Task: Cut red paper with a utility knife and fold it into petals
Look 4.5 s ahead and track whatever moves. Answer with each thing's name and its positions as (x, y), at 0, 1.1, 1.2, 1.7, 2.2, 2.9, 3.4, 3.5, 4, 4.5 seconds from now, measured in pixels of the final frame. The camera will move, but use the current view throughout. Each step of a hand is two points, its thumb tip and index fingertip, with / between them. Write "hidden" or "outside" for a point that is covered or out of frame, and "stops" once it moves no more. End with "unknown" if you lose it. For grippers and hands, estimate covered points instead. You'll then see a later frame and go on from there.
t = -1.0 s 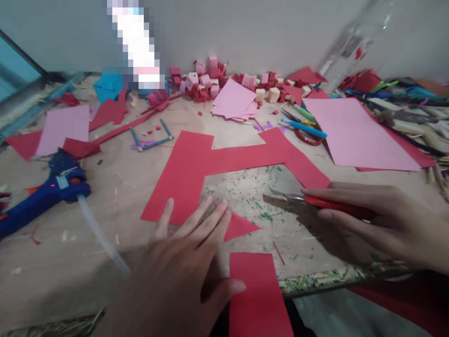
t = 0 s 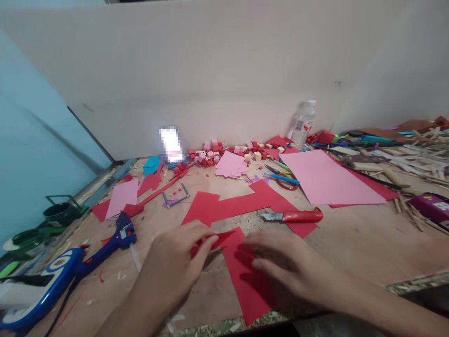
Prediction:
rectangular red paper strip: (247, 279) (239, 251) stops
folded red paper triangle: (219, 241) (277, 142) (277, 142) (283, 130) (280, 130) (275, 141) (278, 136) (278, 135) (278, 127) (273, 140)
left hand: (213, 234)/(217, 244) (222, 207)/(225, 213) (222, 207)/(225, 214) (220, 207)/(225, 211) (220, 207)/(225, 211) (222, 210)/(228, 214) (223, 210)/(229, 217) (223, 210)/(228, 217) (224, 212)/(229, 221) (225, 213)/(229, 222)
right hand: (251, 261)/(239, 247) (272, 142)/(274, 142) (272, 142)/(274, 142) (279, 129)/(283, 129) (278, 129)/(282, 126) (277, 137)/(280, 136) (279, 131)/(282, 129) unknown

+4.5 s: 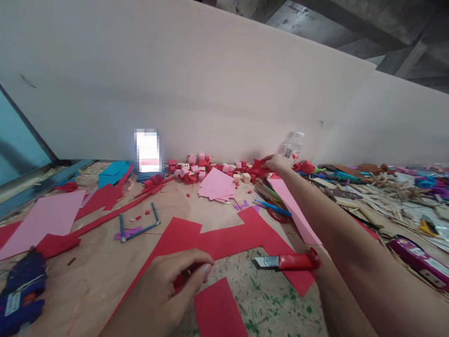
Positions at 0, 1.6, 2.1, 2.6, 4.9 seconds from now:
folded red paper triangle: (262, 164) (271, 168) (269, 164) (272, 154) (279, 148)
left hand: (212, 264)/(216, 277) (221, 276)/(226, 285) (218, 278)/(227, 285) (220, 283)/(229, 290) unknown
right hand: (259, 159)/(262, 158) (274, 162)/(276, 162) (270, 162)/(271, 163) (273, 153)/(273, 154) (284, 141)/(285, 141)

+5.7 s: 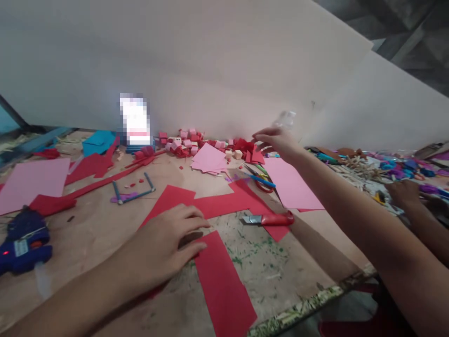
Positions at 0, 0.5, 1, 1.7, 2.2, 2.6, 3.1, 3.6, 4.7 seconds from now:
rectangular red paper strip: (223, 283) (227, 282) (204, 216) (216, 270) (214, 237) (215, 253) (224, 268) (225, 257) (222, 260)
left hand: (206, 241)/(215, 231) (223, 288)/(225, 262) (204, 224)/(203, 225) (215, 250)/(222, 256) (224, 223)/(216, 216) (228, 229)/(217, 214) (219, 225)/(211, 239) (220, 224)/(215, 238) (223, 236)/(218, 254)
right hand: (255, 139)/(254, 138) (225, 217)/(224, 221) (231, 190)/(216, 205) (221, 230)/(219, 233) (232, 195)/(224, 221) (221, 219)/(213, 223) (208, 241)/(212, 238) (213, 230)/(217, 233) (215, 230)/(220, 231)

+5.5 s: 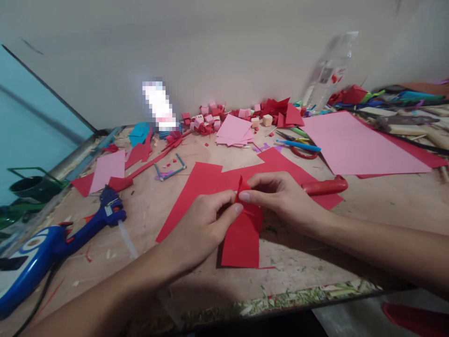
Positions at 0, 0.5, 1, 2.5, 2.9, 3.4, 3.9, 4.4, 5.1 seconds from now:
rectangular red paper strip: (242, 227) (240, 234) (239, 231) (231, 187) (239, 182) (236, 202) (241, 205) (241, 206) (239, 221)
left hand: (246, 204)/(247, 221) (248, 202)/(252, 219) (245, 200)/(240, 221) (227, 187)/(234, 188) (241, 189)/(234, 203) (228, 180)/(224, 185) (235, 188)/(234, 188) (234, 188)/(238, 196) (239, 195)/(242, 206)
right hand: (236, 198)/(244, 200) (239, 194)/(247, 201) (246, 176)/(249, 189) (242, 182)/(251, 198) (240, 191)/(237, 192) (255, 192)/(234, 189) (241, 189)/(237, 196) (241, 188)/(239, 197) (235, 198)/(237, 212)

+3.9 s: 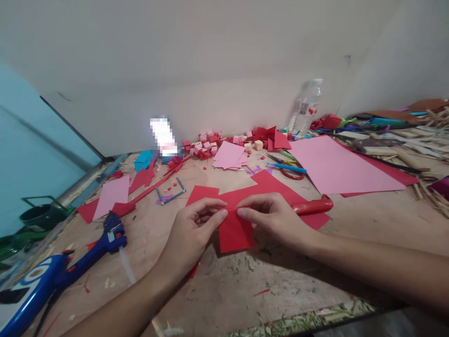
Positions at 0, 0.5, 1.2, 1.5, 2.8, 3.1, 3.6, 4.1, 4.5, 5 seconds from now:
rectangular red paper strip: (236, 227) (236, 228) (234, 243) (227, 238) (241, 234) (242, 236) (243, 238) (231, 220) (233, 238) (243, 274)
left hand: (229, 212)/(229, 211) (229, 211)/(233, 218) (233, 218)/(237, 228) (225, 213)/(227, 222) (236, 226)/(231, 240) (238, 226)/(228, 241) (240, 230)/(232, 244) (233, 216)/(222, 230) (232, 228)/(220, 237) (203, 327)/(216, 331)
right hand: (235, 212)/(232, 218) (235, 211)/(234, 219) (230, 221)/(232, 234) (230, 217)/(240, 232) (235, 212)/(244, 227) (236, 211)/(238, 222) (235, 210)/(237, 219) (237, 203)/(248, 217) (257, 257)/(224, 232) (245, 258)/(254, 273)

